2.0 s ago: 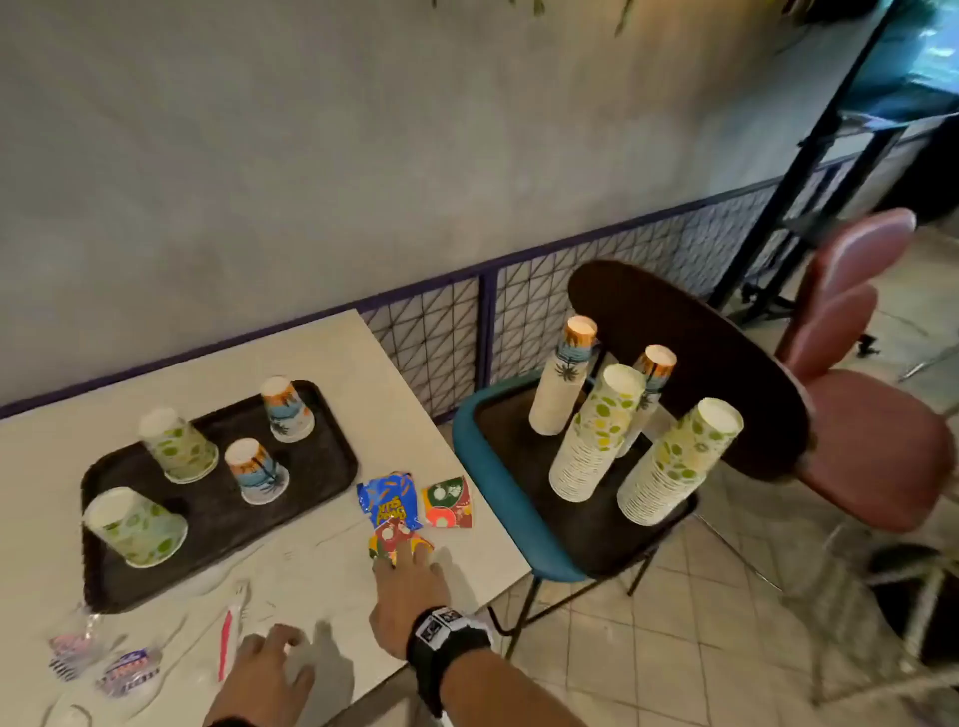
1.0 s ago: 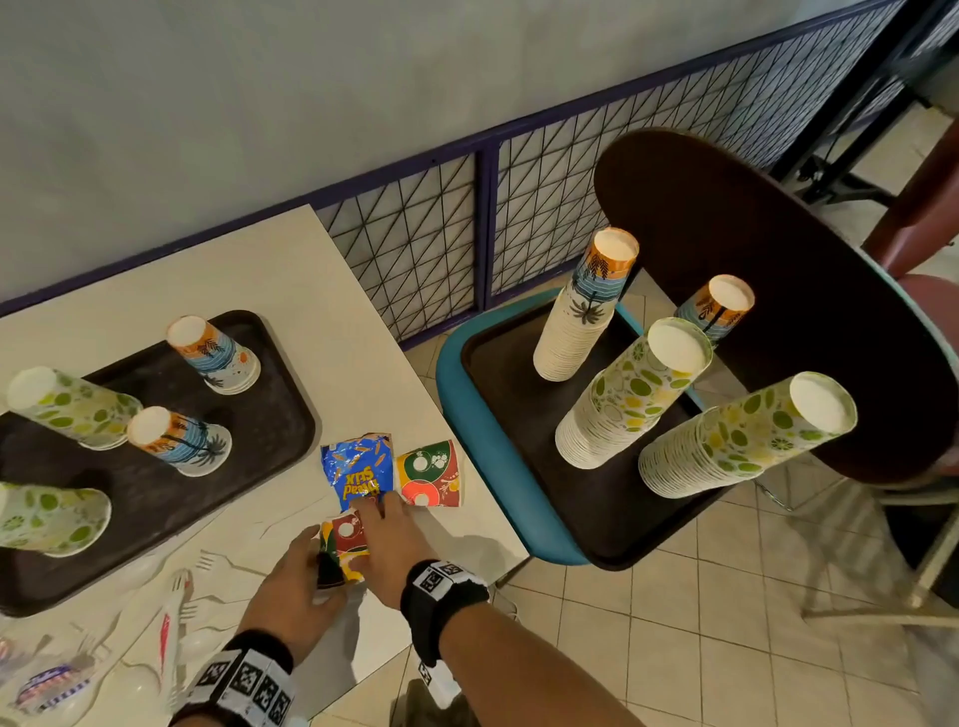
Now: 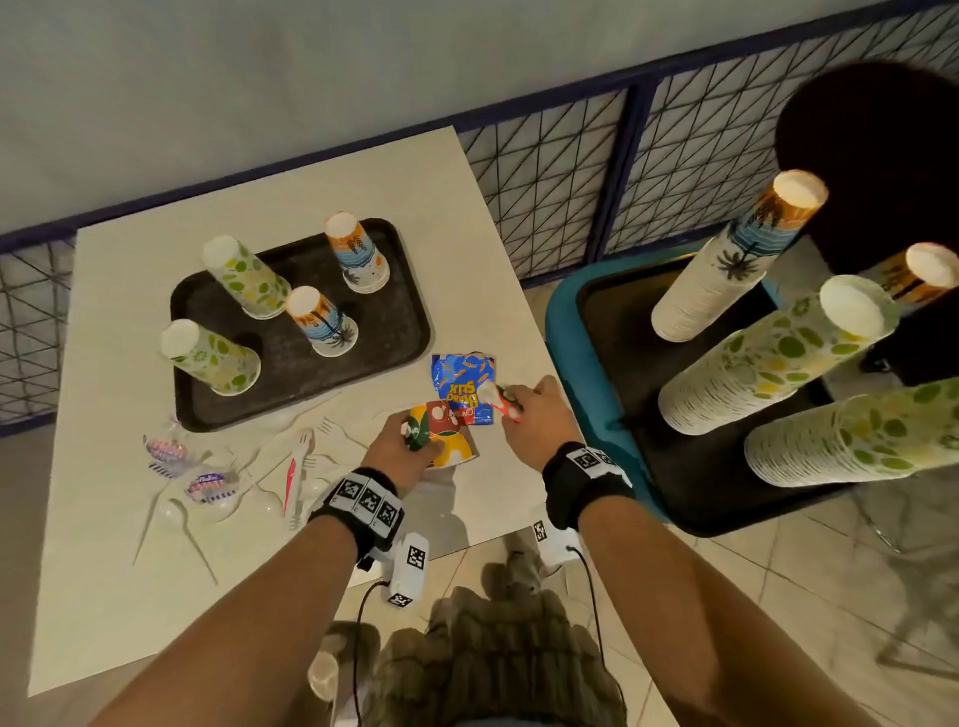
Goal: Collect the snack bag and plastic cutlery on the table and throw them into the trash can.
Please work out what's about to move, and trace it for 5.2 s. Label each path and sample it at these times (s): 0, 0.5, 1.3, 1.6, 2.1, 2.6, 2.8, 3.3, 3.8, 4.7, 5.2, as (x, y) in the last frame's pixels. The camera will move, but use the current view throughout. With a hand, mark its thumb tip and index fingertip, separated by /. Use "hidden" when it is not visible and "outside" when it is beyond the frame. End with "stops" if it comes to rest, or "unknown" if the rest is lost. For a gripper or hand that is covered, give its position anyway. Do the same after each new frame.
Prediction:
yellow and red snack bag: (442, 433) (457, 446) (403, 468) (402, 460) (348, 481) (232, 557) (220, 583) (234, 579) (269, 558) (295, 473) (337, 456)
red and green snack bag: (503, 402) (453, 406) (388, 435) (368, 424) (294, 443) (142, 547) (129, 574) (149, 566) (191, 540) hidden hidden
blue snack bag: (463, 385) (463, 385) (462, 406) (424, 398) (326, 446) (180, 531) (167, 557) (185, 553) (223, 532) (229, 468) (276, 444)
bunch of white plastic cutlery: (330, 457) (330, 457) (330, 457) (330, 457) (330, 457) (330, 457) (330, 457) (330, 457) (338, 450) (340, 408) hidden
left hand: (444, 444)/(415, 420) (451, 448)/(450, 402) (389, 451)/(367, 427) (378, 434)/(374, 421) (318, 423)/(320, 429) (189, 545)/(165, 529) (176, 574)/(155, 560) (195, 564)/(170, 551) (230, 541)/(211, 529) (245, 479)/(262, 458) (285, 451)/(296, 433)
right hand: (511, 414)/(508, 393) (456, 418)/(454, 405) (467, 405)/(466, 364) (453, 384)/(441, 380) (343, 441)/(342, 427) (405, 473)/(413, 454) (383, 438)/(390, 423) (330, 521)/(346, 428) (361, 477)/(363, 442) (337, 443)/(349, 451) (309, 509)/(322, 503)

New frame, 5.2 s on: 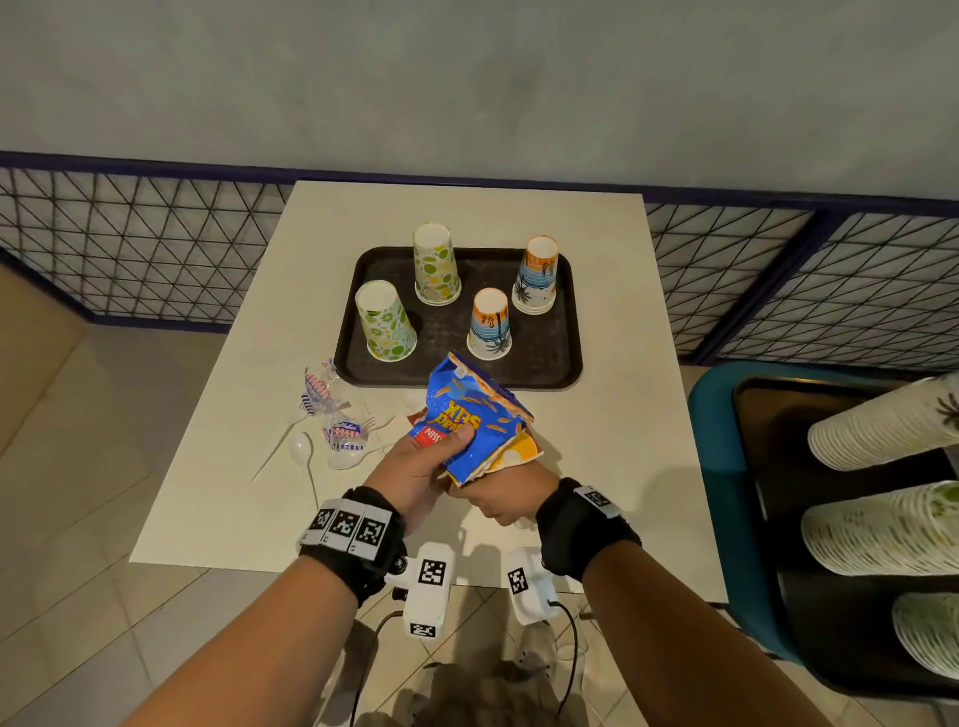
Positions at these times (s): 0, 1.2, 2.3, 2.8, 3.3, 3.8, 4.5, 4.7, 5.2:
yellow and red snack bag: (512, 451) (364, 487) (344, 491) (349, 498) (322, 506) (333, 512) (359, 464) (376, 423) (376, 396)
red and green snack bag: hidden (287, 441) (281, 443) (289, 448) (253, 464) (266, 470) (273, 429) (275, 409) (271, 408)
blue snack bag: (468, 418) (332, 445) (320, 453) (325, 459) (293, 471) (305, 477) (321, 439) (326, 408) (325, 400)
bunch of white plastic cutlery: hidden (314, 534) (296, 534) (304, 542) (284, 557) (289, 572) (320, 523) (354, 494) (376, 479)
red plastic fork: (415, 457) (415, 457) (415, 457) (430, 432) (427, 440) (431, 458) (438, 496) stops
white plastic fork: (426, 450) (426, 450) (426, 450) (429, 441) hidden hidden (412, 413) hidden hidden
white plastic spoon: (429, 398) (429, 398) (472, 403) (424, 443) (442, 429) (392, 421) (399, 401) hidden hidden
left hand: (472, 428)/(478, 415) (331, 463)/(333, 454) (312, 472)/(255, 443) (317, 479)/(264, 448) (285, 489)/(233, 465) (300, 494)/(273, 486) (319, 457)/(329, 444) (329, 425)/(341, 412) (333, 413)/(352, 404)
right hand: (454, 490)/(472, 490) (474, 434)/(462, 408) (453, 428)/(474, 419) (430, 464)/(442, 455) (449, 440)/(455, 428) (404, 441)/(408, 419) (412, 427)/(422, 419) (388, 439)/(386, 446) (372, 445)/(377, 451)

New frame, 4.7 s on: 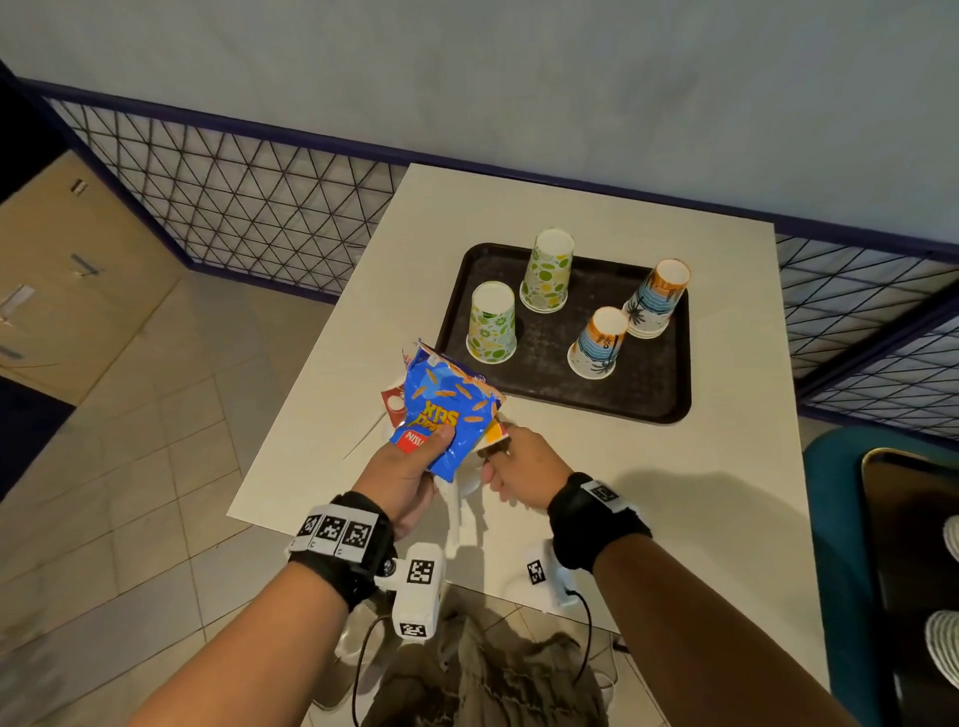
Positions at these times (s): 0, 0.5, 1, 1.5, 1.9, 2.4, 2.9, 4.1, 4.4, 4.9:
yellow and red snack bag: (490, 435) (494, 408) (512, 408) (507, 391) hidden hidden hidden hidden hidden hidden
red and green snack bag: (396, 403) (392, 402) (411, 398) (406, 388) (383, 407) (313, 450) (235, 463) (229, 464) (248, 470) (253, 466)
blue snack bag: (444, 411) (443, 403) (458, 403) (456, 389) (429, 417) (360, 454) (288, 461) (287, 457) (300, 463) (306, 458)
bunch of white plastic cutlery: (458, 502) (482, 492) (486, 493) (495, 476) (430, 509) (371, 543) (313, 545) (320, 535) (330, 544) (337, 537)
red plastic fork: (569, 535) (569, 535) (569, 535) (569, 535) (570, 537) (487, 455) (488, 486) hidden hidden hidden
white plastic spoon: hidden hidden (392, 444) (392, 444) (392, 444) (392, 444) (392, 444) (383, 433) (381, 431) (385, 390)
clear printed plastic wrapper: (443, 412) (443, 412) (443, 412) (443, 412) (443, 412) (443, 412) (443, 412) (443, 412) (443, 412) (403, 394)
clear printed plastic wrapper: (415, 374) (415, 374) (415, 374) (415, 374) (415, 374) (415, 374) (415, 374) (415, 374) (415, 374) (386, 396)
left hand: (444, 429)/(455, 417) (453, 419)/(467, 411) (476, 413)/(486, 420) (467, 404)/(478, 405) (428, 431)/(431, 448) (362, 470)/(366, 490) (296, 476)/(299, 502) (292, 465)/(308, 487) (303, 471)/(320, 500) (307, 470)/(322, 488)
right hand: (491, 450)/(486, 455) (473, 452)/(473, 457) (467, 482)/(465, 504) (493, 482)/(477, 496) (570, 547)/(568, 521) (501, 465)/(492, 434) (518, 497)/(512, 473) (351, 411)/(393, 412) (402, 443)/(411, 438) (401, 413)/(416, 387)

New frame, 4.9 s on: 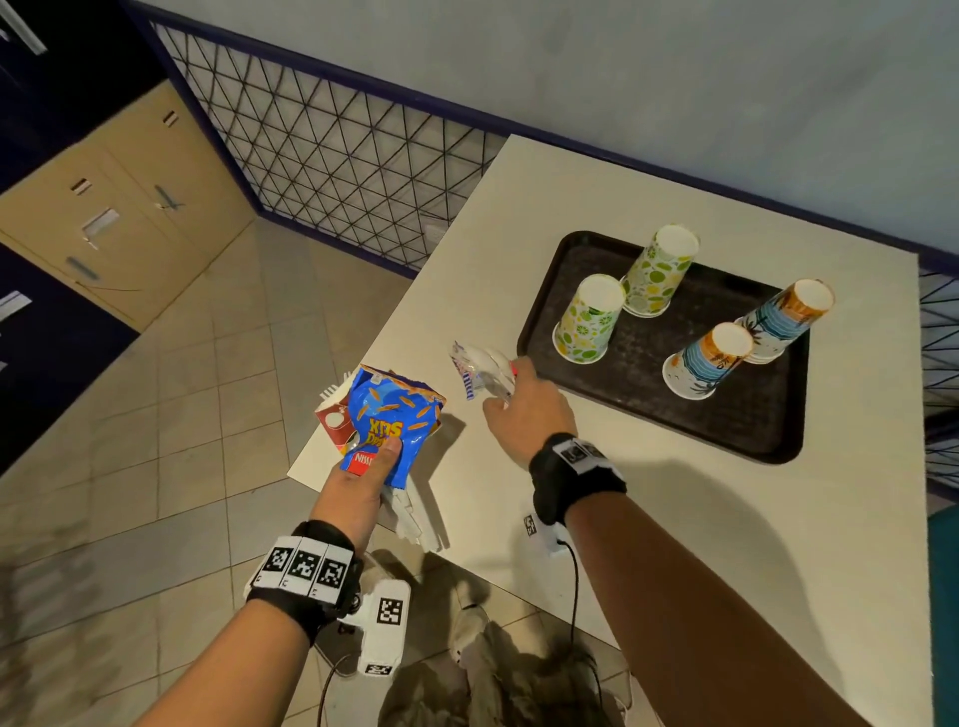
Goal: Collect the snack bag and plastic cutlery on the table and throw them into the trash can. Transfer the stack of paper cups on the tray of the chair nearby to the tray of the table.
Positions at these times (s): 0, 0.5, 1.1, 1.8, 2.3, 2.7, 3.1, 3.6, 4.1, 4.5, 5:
red and green snack bag: (337, 423) (353, 421) (416, 456) (229, 602) (278, 609) hidden hidden hidden hidden hidden hidden
blue snack bag: (390, 424) (413, 424) (536, 517) outside (265, 650) (308, 616) (333, 597) (321, 614) (321, 614) hidden hidden
bunch of white plastic cutlery: (412, 514) (427, 510) (498, 558) (318, 698) (326, 679) (331, 631) (334, 600) hidden hidden hidden hidden
white plastic spoon: (487, 367) (499, 394) (617, 421) (345, 576) (339, 591) (359, 582) hidden hidden hidden hidden hidden
clear printed plastic wrapper: (502, 375) (520, 394) (581, 488) (400, 620) hidden hidden hidden hidden hidden hidden hidden
clear printed plastic wrapper: (470, 370) (504, 415) (585, 500) (389, 637) hidden hidden hidden hidden hidden hidden hidden
left hand: (391, 437)/(401, 459) (416, 437)/(419, 451) (484, 474)/(484, 487) (293, 609)/(310, 615) (321, 626)/(321, 641) unknown
right hand: (493, 394)/(510, 368) (511, 422)/(519, 407) (592, 476)/(578, 470) (361, 580)/(360, 597) (368, 585)/(367, 599) (381, 600)/(384, 594) (360, 599)/(370, 601) (356, 589)/(354, 583) (327, 613)/(356, 609) (420, 632)/(447, 656) outside

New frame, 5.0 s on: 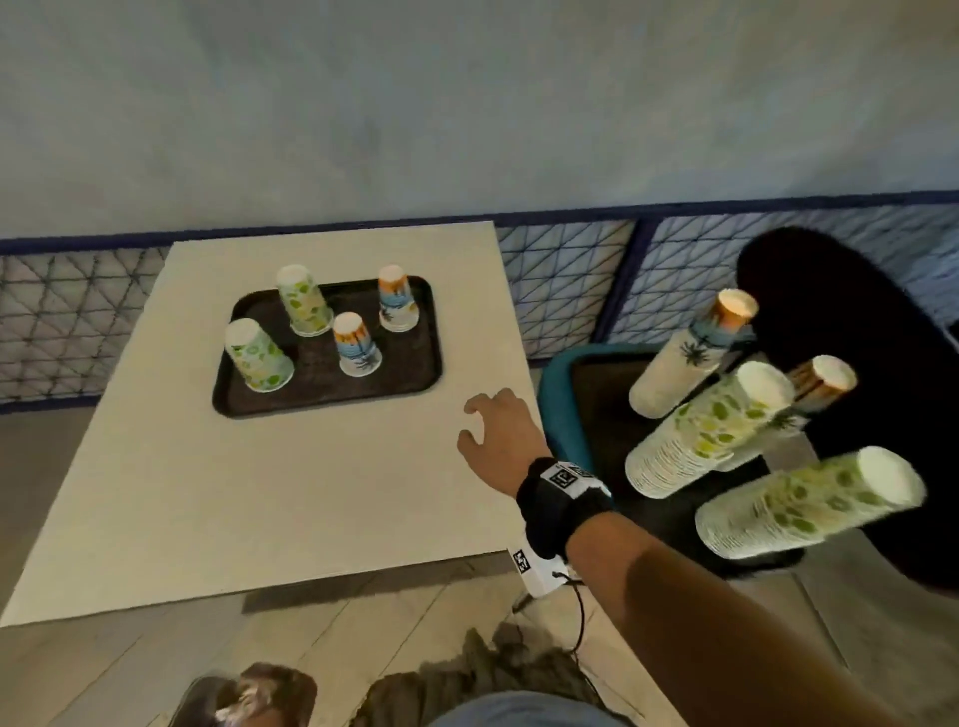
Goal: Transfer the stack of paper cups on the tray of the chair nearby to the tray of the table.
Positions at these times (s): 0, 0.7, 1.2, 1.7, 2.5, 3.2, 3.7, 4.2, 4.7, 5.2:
tall stack of green-patterned paper cups: (707, 429) (707, 429) (710, 433) (691, 415) (669, 377) (296, 193) (251, 176) (282, 234) (287, 264) (287, 264)
right hand: (463, 433)/(468, 413) (660, 502)/(704, 490) (640, 480)/(695, 469) (634, 475)/(687, 467) (597, 449)/(640, 419) (289, 317)/(331, 278) (252, 263)/(302, 239) (269, 286)/(314, 273) (277, 271)/(325, 243) (525, 350)/(559, 323)

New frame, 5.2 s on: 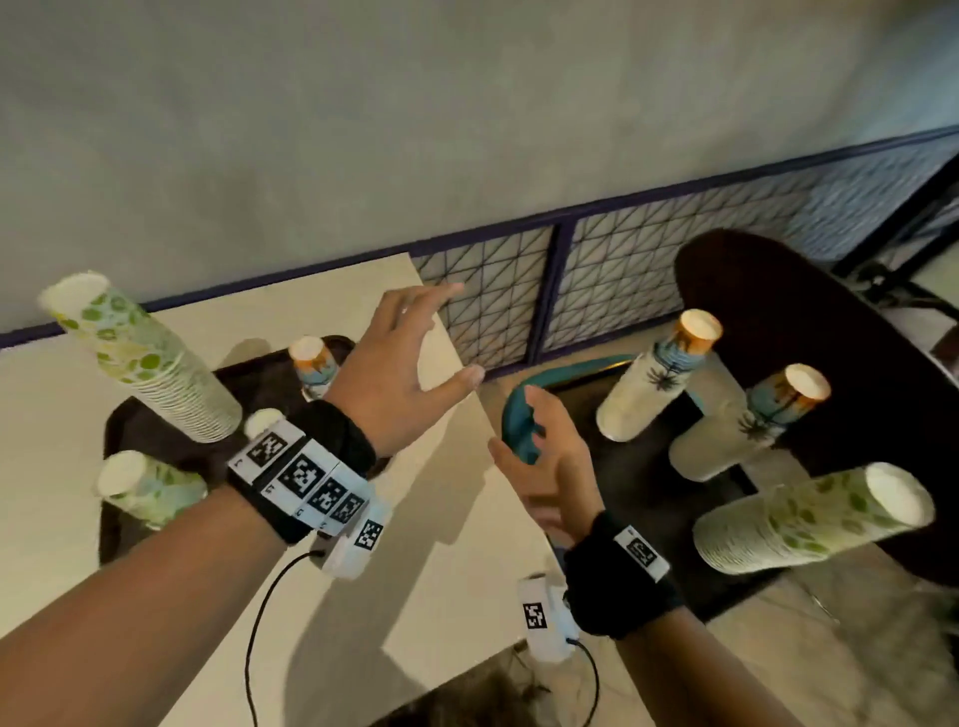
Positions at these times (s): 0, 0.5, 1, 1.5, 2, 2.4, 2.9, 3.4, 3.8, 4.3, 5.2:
tall stack of green-patterned paper cups: (809, 519) (809, 519) (797, 506) (764, 488) (694, 421) (424, 326) outside (76, 401) (100, 428) (110, 439) (110, 439)
left hand: (476, 371)/(458, 285) (875, 552)/(845, 424) (879, 533)/(835, 449) (847, 519)/(798, 441) (811, 444)/(738, 367) (499, 321)/(417, 233) outside (12, 405)/outside (64, 427)/(2, 388) (54, 421)/outside (566, 434)/(545, 378)
right hand: (498, 434)/(525, 390) (744, 597)/(776, 604) (732, 552)/(769, 522) (712, 545)/(749, 509) (657, 513)/(688, 460) (413, 462)/(446, 390) (53, 481)/(114, 396) (93, 501)/(135, 432) (118, 495)/(160, 438) (138, 484)/(174, 431) (570, 454)/(574, 444)

